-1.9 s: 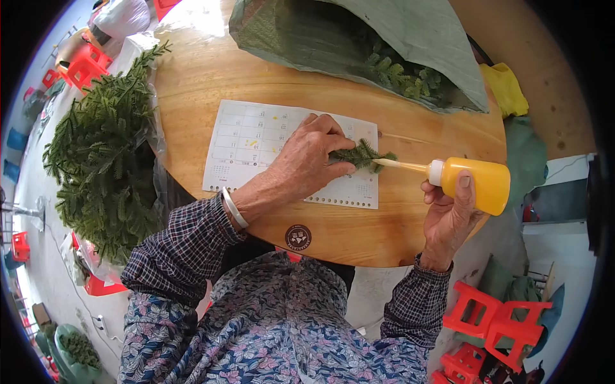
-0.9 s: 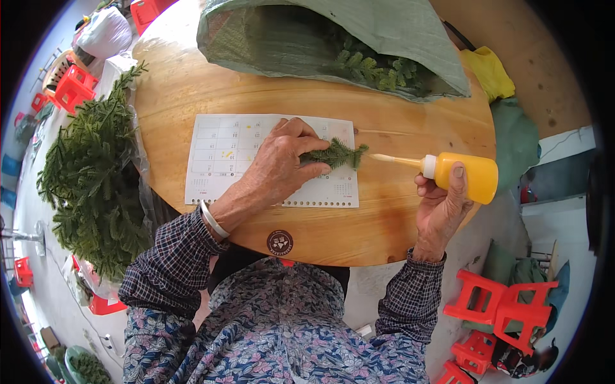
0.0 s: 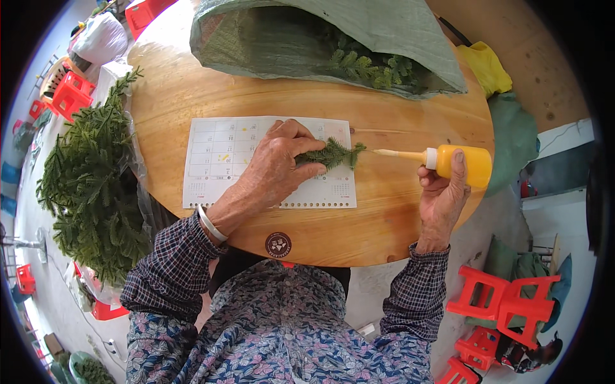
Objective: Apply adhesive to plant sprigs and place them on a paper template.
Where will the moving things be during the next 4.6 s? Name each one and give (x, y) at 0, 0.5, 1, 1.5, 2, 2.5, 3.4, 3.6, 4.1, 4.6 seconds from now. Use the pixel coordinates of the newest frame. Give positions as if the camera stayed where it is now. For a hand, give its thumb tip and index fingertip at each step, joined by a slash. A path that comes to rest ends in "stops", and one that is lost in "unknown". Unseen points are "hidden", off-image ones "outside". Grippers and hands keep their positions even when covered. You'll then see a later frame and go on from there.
yellow glue squeeze bottle: (459, 164) (489, 86) (483, 79) (471, 73) (452, 68) (442, 78) (459, 72) (456, 69) (445, 69) (443, 69)
green fir sprig: (330, 155) (434, 73) (422, 66) (406, 63) (379, 58) outside hidden hidden hidden hidden
green fir sprig: hidden hidden hidden hidden hidden hidden hidden hidden (391, 50) (378, 60)
left hand: (320, 167)/(324, 146) (430, 78)/(429, 70) (418, 72)/(416, 64) (402, 68)/(401, 60) (371, 68)/(373, 55) (285, 1)/outside (399, 38)/(399, 38) (393, 33)/(391, 33) (391, 62)/(393, 60) (374, 48)/(382, 48)
right hand: (460, 152)/(450, 150) (489, 80)/(483, 81) (484, 73)/(478, 75) (470, 67)/(465, 69) (446, 58)/(439, 60) (441, 73)/(438, 74) (458, 68)/(454, 70) (456, 65)/(451, 67) (447, 65)/(442, 66) (444, 64)/(438, 66)

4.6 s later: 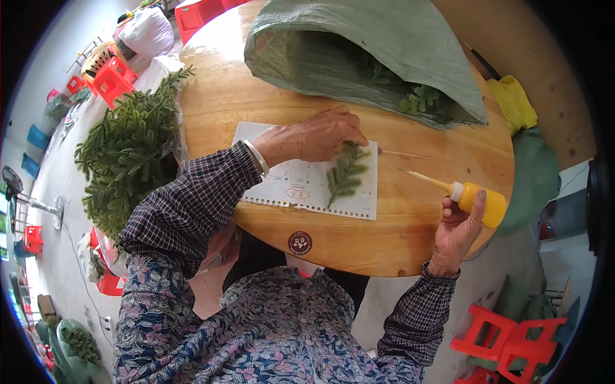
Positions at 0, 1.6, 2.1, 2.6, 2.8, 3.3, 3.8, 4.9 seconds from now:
yellow glue squeeze bottle: (479, 202) (421, 180) (425, 184) (428, 192) (430, 199) (437, 210) (442, 221) (454, 241)
green fir sprig: (345, 173) (323, 176) (318, 175) stops
left hand: (342, 144)/(361, 143) (290, 189)/(297, 174) (282, 187)/(290, 174) (278, 187)/(287, 175) stops
right hand: (484, 194)/(472, 191) (409, 163)/(408, 158) (410, 172)/(413, 163) (415, 184)/(419, 171) (417, 190)/(421, 177) (424, 203)/(428, 189) (431, 216)/(436, 201) (445, 235)/(451, 219)

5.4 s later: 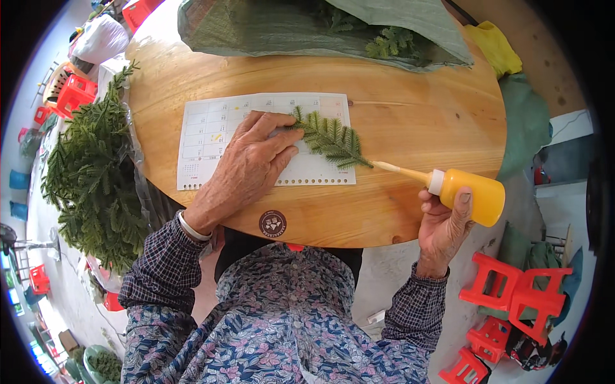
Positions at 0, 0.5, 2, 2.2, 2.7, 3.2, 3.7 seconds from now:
yellow glue squeeze bottle: (468, 194) (471, 197) (468, 207) (468, 218) (465, 223) (469, 226) (471, 226)
green fir sprig: hidden hidden hidden hidden hidden (330, 131) (325, 146)
right hand: (464, 189)/(461, 176) (469, 193)/(464, 180) (472, 207)/(456, 187) (474, 216)/(460, 198) (467, 218)/(463, 204) (469, 220)/(464, 204) (475, 219)/(466, 203)

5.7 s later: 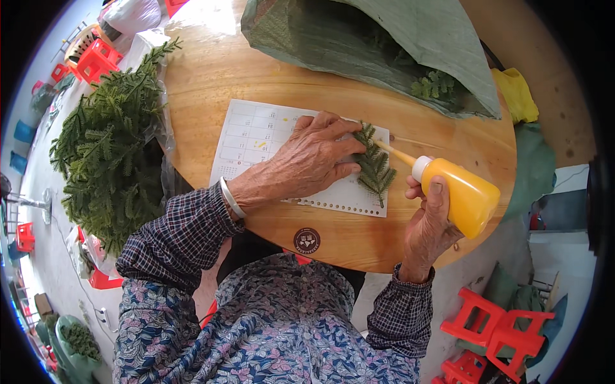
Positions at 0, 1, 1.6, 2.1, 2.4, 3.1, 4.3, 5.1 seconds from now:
yellow glue squeeze bottle: (457, 195) (464, 214) (458, 216) (460, 226) (462, 234) (464, 248) (461, 256) (455, 274)
right hand: (438, 178)/(448, 167) (446, 197)/(459, 186) (437, 200)/(457, 190) (440, 207)/(463, 195) (428, 218)/(465, 204) (437, 234)/(468, 219) (434, 241)/(465, 226) (431, 260)/(462, 243)

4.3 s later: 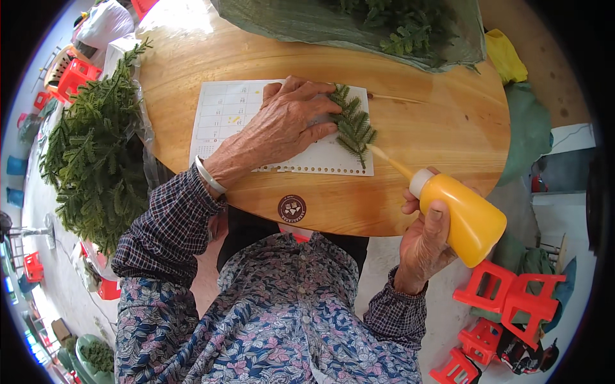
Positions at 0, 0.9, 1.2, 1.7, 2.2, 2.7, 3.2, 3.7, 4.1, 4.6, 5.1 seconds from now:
yellow glue squeeze bottle: (460, 215) (456, 236) (454, 242) (479, 234) (465, 201) (461, 210) (461, 212) (466, 212) (468, 210) (469, 209) (462, 174)
green fir sprig: (351, 124) (350, 124) (352, 115) (355, 101) hidden hidden hidden hidden hidden hidden hidden
green fir sprig: hidden hidden hidden hidden hidden hidden (358, 66) (356, 116) (358, 119) (358, 122) (367, 126)
right hand: (428, 200)/(460, 182) (427, 221)/(459, 201) (434, 229)/(461, 203) (477, 227)/(473, 204) (462, 194)/(453, 179) (456, 202)/(458, 187) (455, 204)/(458, 189) (463, 204)/(464, 189) (468, 204)/(464, 187) (471, 204)/(463, 187) (445, 159)/(459, 147)

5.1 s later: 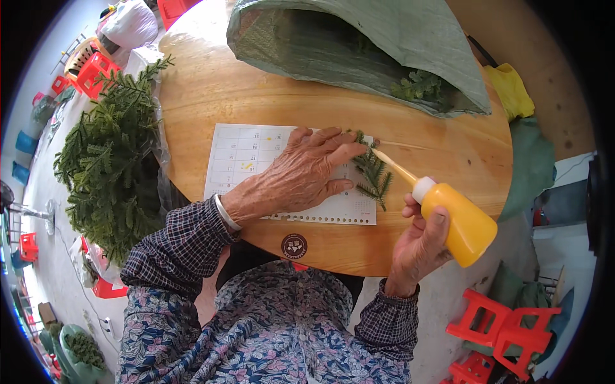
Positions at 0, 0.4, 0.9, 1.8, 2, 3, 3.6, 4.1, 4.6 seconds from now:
yellow glue squeeze bottle: (457, 221) (446, 209) (446, 208) (450, 228) (450, 233) (445, 251) (456, 259) (459, 268) (461, 269)
left hand: (346, 184)/(354, 157) (349, 186)/(356, 158) (349, 186)/(359, 158) (345, 184)/(355, 161) (345, 185)/(353, 162) (363, 177)/(349, 168) (355, 176)/(350, 166) (352, 176)/(350, 167) unknown
right hand: (441, 208)/(457, 193) (417, 195)/(448, 184) (417, 193)/(446, 183) (425, 212)/(451, 201) (426, 218)/(453, 206) (421, 234)/(451, 225) (438, 247)/(462, 233) (443, 256)/(463, 242) (450, 258)/(464, 244)

